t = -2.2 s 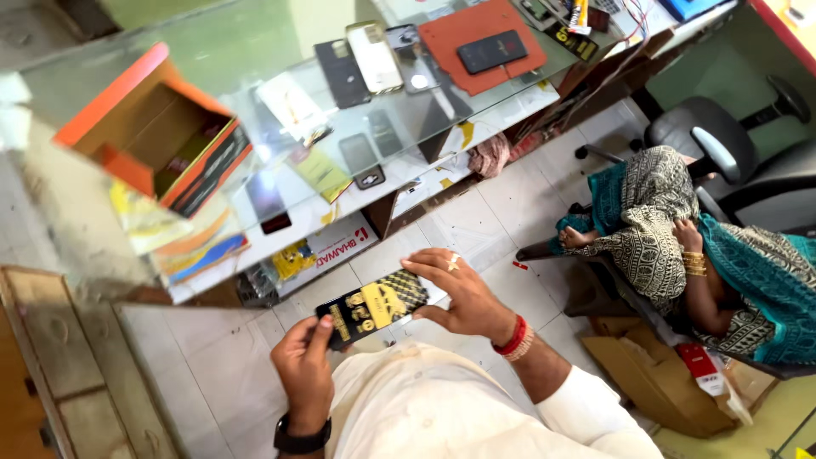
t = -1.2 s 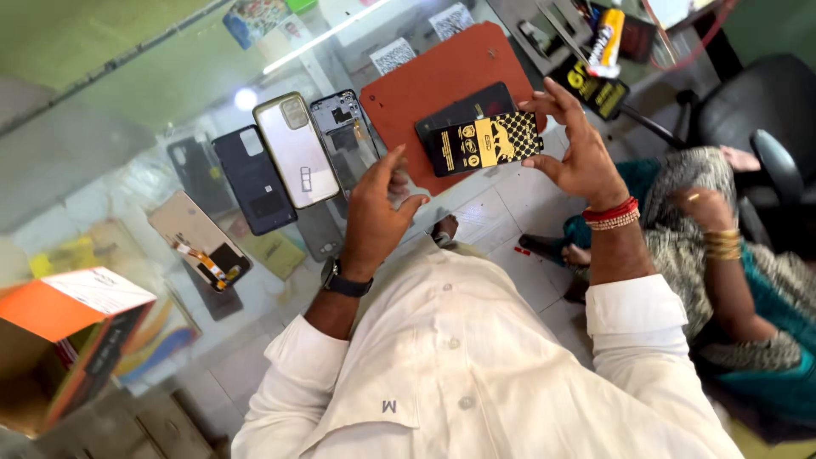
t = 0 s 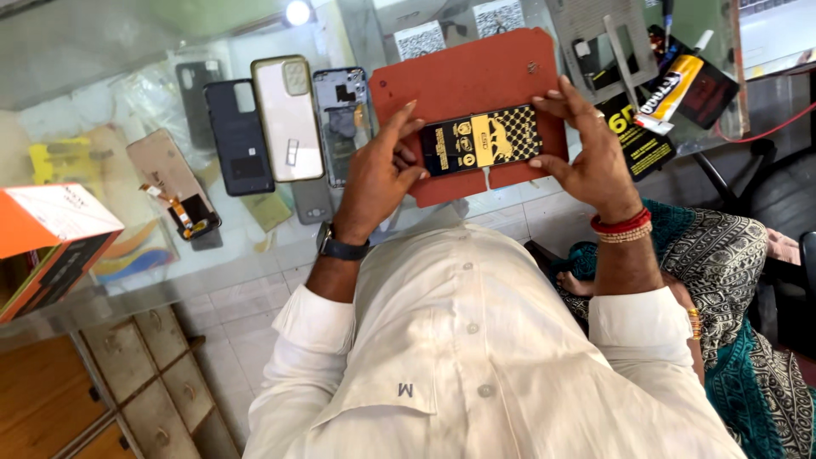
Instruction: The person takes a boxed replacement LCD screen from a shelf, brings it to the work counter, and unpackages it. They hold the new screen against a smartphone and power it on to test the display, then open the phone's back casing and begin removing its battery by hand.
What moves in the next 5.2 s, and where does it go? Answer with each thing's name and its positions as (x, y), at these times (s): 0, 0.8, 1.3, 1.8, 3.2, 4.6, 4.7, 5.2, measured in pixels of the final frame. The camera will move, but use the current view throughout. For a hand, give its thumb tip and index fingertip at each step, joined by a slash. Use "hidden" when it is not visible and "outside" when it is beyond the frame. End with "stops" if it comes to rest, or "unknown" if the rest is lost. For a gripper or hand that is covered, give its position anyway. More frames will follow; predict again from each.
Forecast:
black and gold screen protector: (482, 140) (476, 131) (479, 128) (478, 129) (479, 131) outside outside outside
left hand: (424, 178)/(409, 100) (420, 178)/(408, 94) (421, 177)/(410, 91) (408, 143)/(419, 84) (416, 130)/(431, 90) outside outside outside
right hand: (527, 166)/(564, 76) (518, 157)/(566, 61) (523, 154)/(578, 57) (525, 152)/(571, 60) (527, 157)/(560, 60) (266, 442)/outside (252, 454)/outside outside

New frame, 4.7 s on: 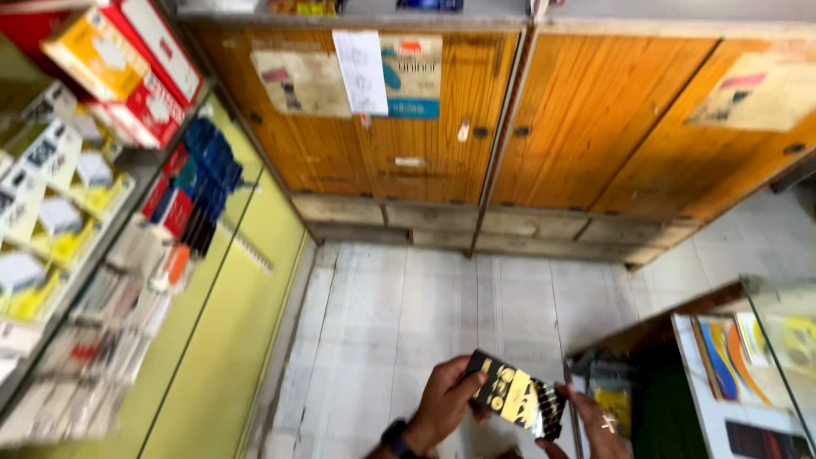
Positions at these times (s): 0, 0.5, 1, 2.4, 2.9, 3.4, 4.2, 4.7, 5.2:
black and gold screen protector: (515, 394) (451, 188) (424, 66) (379, 23) (407, 6) (415, 2) hidden hidden hidden
purple-blue printed screen protector: (430, 4) (430, 4) (430, 4) (427, 10) (485, 5) (513, 89) outside outside outside
left hand: (482, 374)/(491, 378) (383, 211)/(383, 199) (396, 80)/(403, 65) (359, 31)/(362, 24) (386, 19)/(391, 6) (450, 89)/(461, 81) outside outside outside
right hand: (539, 434)/(570, 383) (478, 218)/(499, 166) (448, 93)/(457, 43) (441, 30)/(445, 15) (510, 20)/(506, 25) (538, 116)/(532, 113) outside outside outside

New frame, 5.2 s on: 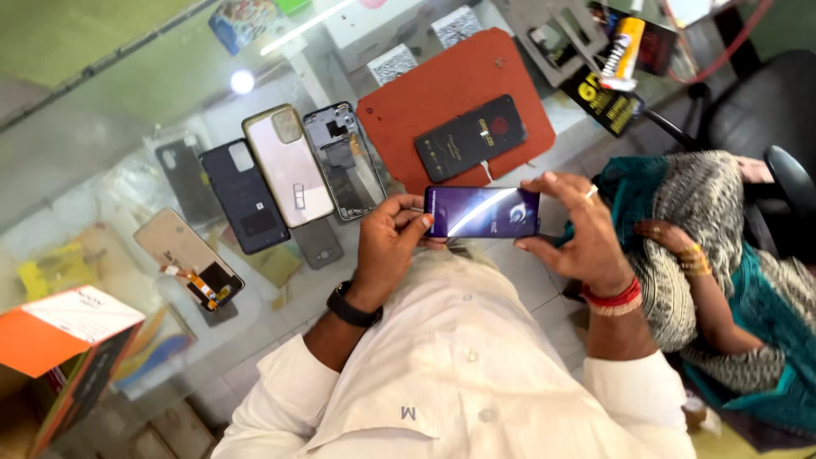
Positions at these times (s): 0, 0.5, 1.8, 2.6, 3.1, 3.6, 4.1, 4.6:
purple-blue printed screen protector: (482, 213) (476, 138) (474, 134) (473, 136) (566, 92) (425, 289) outside outside
left hand: (429, 217)/(430, 205) (438, 194)/(398, 124) (441, 191)/(401, 115) (445, 186)/(406, 113) (429, 198)/(397, 151) (426, 327)/(408, 271) outside outside
right hand: (516, 243)/(547, 174) (517, 154)/(520, 69) (525, 144)/(538, 50) (512, 141)/(533, 109) (624, 97)/(631, 92) (476, 274)/(480, 267) (426, 270)/(445, 249) outside

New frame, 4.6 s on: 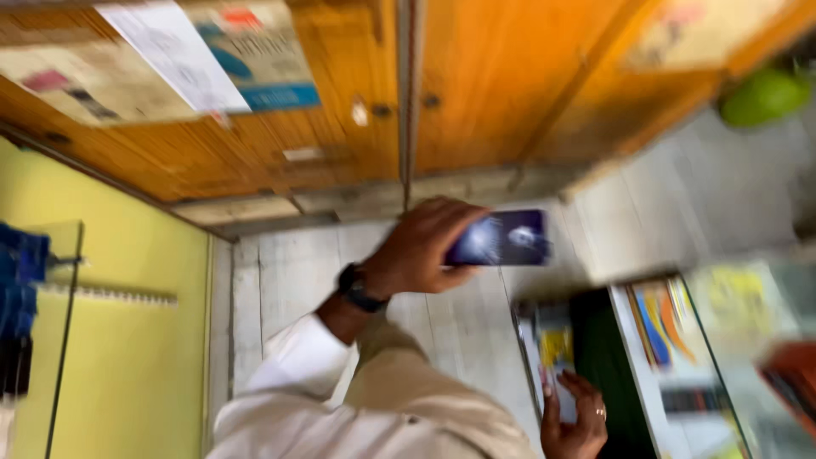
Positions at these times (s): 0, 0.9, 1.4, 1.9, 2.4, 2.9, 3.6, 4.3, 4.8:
purple-blue printed screen protector: (491, 238) outside outside outside outside outside stops
left hand: (475, 272)/(487, 210) outside outside outside outside outside outside outside outside
right hand: (549, 388)/(564, 383) outside outside outside outside outside outside outside outside

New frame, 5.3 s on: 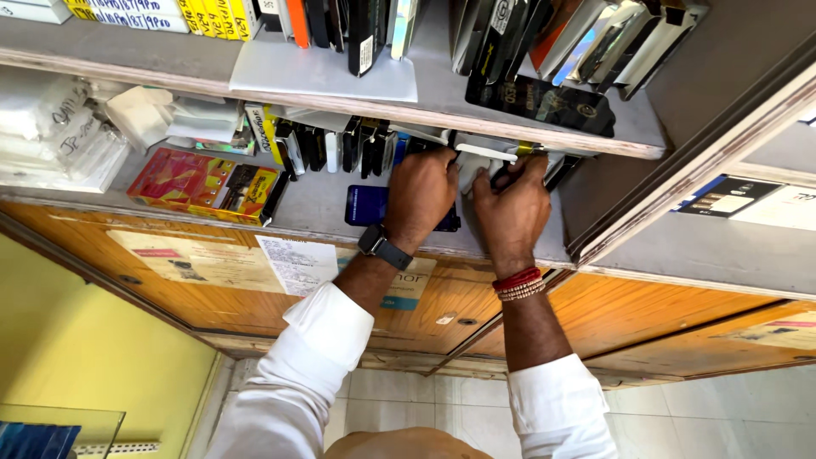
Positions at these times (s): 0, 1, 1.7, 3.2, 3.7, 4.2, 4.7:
left hand: (457, 166)/(453, 165) (469, 167)/(461, 171) (469, 179)/(464, 188) (410, 166)/(418, 158) (424, 157)/(416, 161) (418, 167)/(414, 173) (291, 215)/(296, 215)
right hand: (481, 170)/(515, 169) (483, 167)/(511, 168) (478, 168)/(508, 169) (433, 161)/(445, 170) (441, 165)/(446, 168) (435, 164)/(441, 166) (423, 184)/(434, 178)

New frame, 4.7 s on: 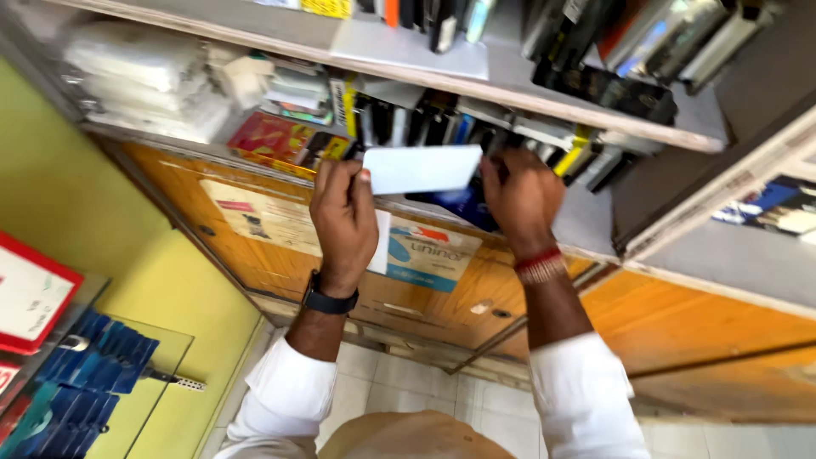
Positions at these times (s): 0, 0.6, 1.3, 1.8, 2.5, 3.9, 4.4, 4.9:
purple-blue printed screen protector: (422, 170) (334, 257) (357, 260) (418, 214) (417, 163) (469, 159) (468, 151) hidden
left hand: (364, 173)/(367, 175) (329, 206)/(336, 211) (348, 210)/(351, 214) (354, 216)/(348, 215) (394, 199)/(384, 209) (449, 188)/(436, 205) (469, 178)/(457, 187) (461, 153)/(461, 159)
right hand: (482, 166)/(493, 162) (429, 242)/(440, 226) (384, 295)/(383, 293) (486, 187)/(485, 193) (478, 147)/(484, 150) (501, 147)/(511, 137) (497, 147)/(505, 139) (488, 145)/(499, 137)

